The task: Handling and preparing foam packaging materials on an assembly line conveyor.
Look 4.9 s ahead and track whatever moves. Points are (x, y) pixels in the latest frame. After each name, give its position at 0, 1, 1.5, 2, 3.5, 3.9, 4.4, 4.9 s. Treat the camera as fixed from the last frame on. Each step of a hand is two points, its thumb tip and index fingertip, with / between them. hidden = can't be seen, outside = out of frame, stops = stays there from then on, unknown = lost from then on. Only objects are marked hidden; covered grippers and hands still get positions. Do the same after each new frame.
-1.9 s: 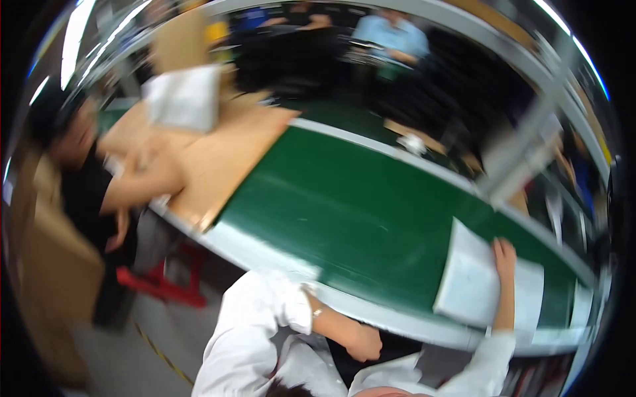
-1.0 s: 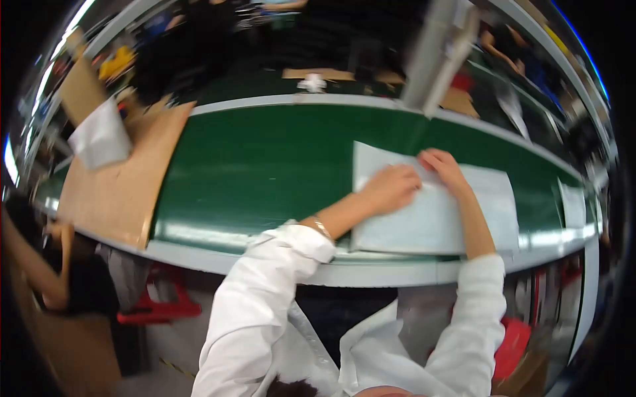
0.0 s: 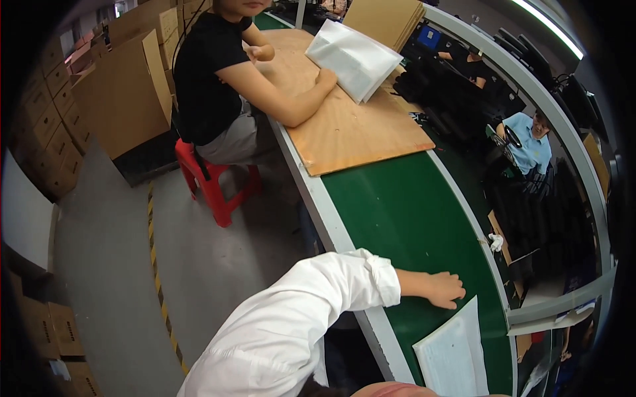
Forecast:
keyboard in white foam sleeve: (455, 362) (450, 353) (461, 354) (487, 319) (476, 299) (475, 291) (466, 282) (481, 264)
left hand: (450, 308)/(456, 297) (449, 308)/(457, 293) (470, 300)/(482, 280) (486, 255)/(490, 238) (466, 207)/(466, 198) (443, 348)/(443, 350) (444, 343)/(448, 342) (431, 355)/(431, 353)
right hand: (503, 341)/(503, 333) (501, 379)/(504, 367) outside/(516, 392) outside/(519, 395) (495, 386)/(498, 379) (500, 383)/(507, 376) (500, 375)/(506, 367) (539, 362)/(545, 345)

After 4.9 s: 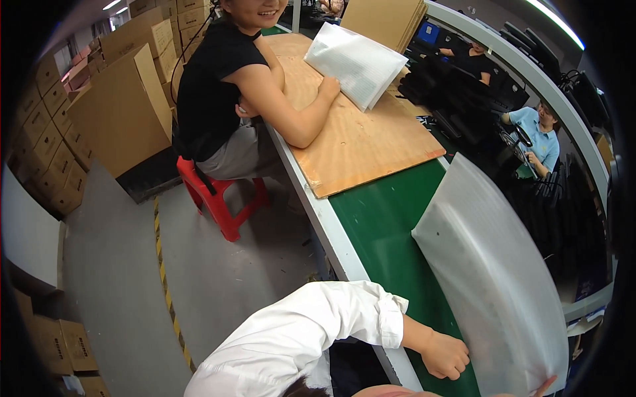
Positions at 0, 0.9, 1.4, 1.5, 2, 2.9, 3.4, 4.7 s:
keyboard in white foam sleeve: (497, 278) (490, 173) (467, 172) (466, 171) (462, 168) (452, 163) (458, 163) (420, 179)
left hand: (445, 371)/(446, 370) (482, 283)/(483, 260) (447, 205)/(451, 211) (447, 204)/(451, 212) (446, 201)/(449, 211) (442, 206)/(442, 217) (480, 330)/(482, 325) (464, 336)/(464, 330)
right hand: (548, 377)/(555, 359) (568, 271)/(559, 250) (530, 216)/(517, 204) (529, 214)/(516, 202) (529, 217)/(516, 206) (524, 203)/(514, 202) (535, 189)/(525, 187) (481, 208)/(469, 202)

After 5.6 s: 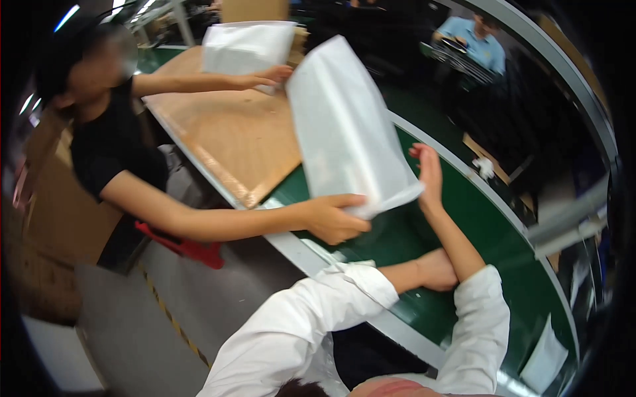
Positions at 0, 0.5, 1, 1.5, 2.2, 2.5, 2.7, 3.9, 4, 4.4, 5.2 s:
left hand: (455, 281)/(462, 273) (461, 284)/(454, 280) (470, 277)/(461, 275) (470, 274)/(459, 272) (468, 281)/(467, 277) (463, 299)/(459, 296) (461, 296)/(458, 294) (462, 309)/(455, 306) (463, 309)/(456, 305) (462, 310)/(455, 304) (462, 311)/(447, 301)
right hand: (424, 152)/(413, 148) (405, 178)/(405, 167) (473, 183)/(473, 172) (477, 184)/(477, 181) (465, 295)/(468, 285) (467, 302)/(469, 297) (466, 303)/(469, 297) (462, 314)/(461, 309) (469, 304)/(466, 305) (464, 303)/(460, 300) (464, 309)/(460, 300)

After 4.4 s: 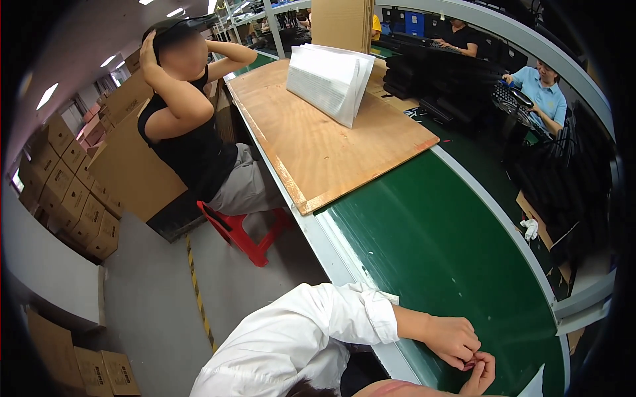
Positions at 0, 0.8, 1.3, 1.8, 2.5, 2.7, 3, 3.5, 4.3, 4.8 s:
right hand: (470, 358)/(467, 355) (467, 364)/(466, 355) (465, 365)/(463, 358) (466, 364)/(468, 357) (461, 369)/(467, 358) (464, 370)/(470, 359) (466, 368)/(471, 357) (468, 368)/(473, 358) (456, 374)/(463, 365) (457, 372)/(462, 365)

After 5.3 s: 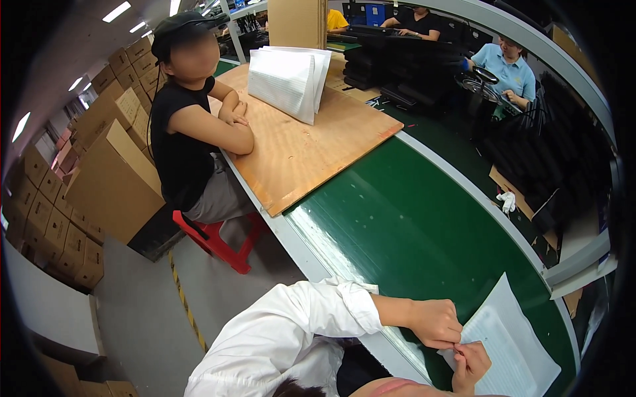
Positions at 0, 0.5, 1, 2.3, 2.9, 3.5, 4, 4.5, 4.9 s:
keyboard in white foam sleeve: (505, 345) (505, 345) (505, 345) (505, 345) (479, 333) (470, 324) (479, 306) (501, 281) (497, 272)
left hand: (453, 341)/(447, 338) (456, 344)/(456, 333) (453, 347)/(446, 337) (450, 341)/(444, 331) (462, 269)/(458, 269) (447, 251)/(436, 251) (454, 228)/(448, 232) (446, 203)/(436, 213) unknown
right hand: (454, 353)/(455, 347) (455, 352)/(459, 342) (451, 354)/(455, 346) (449, 351)/(453, 346) (565, 354)/(574, 349) (554, 351)/(554, 360) (557, 352)/(554, 348) unknown

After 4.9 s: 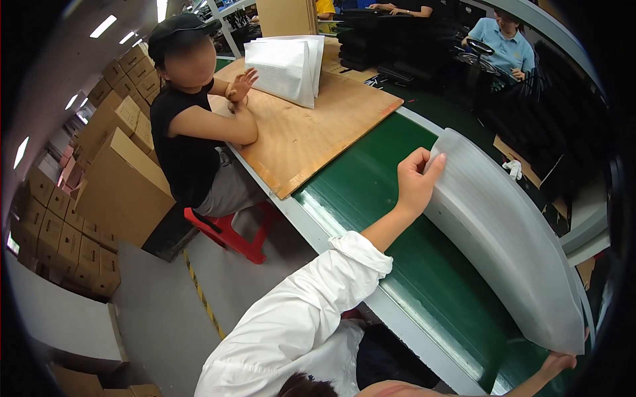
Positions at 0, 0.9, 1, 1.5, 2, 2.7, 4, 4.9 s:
keyboard in white foam sleeve: (509, 240) (497, 221) (496, 222) (487, 221) (476, 225) (447, 233) (424, 158) (412, 155)

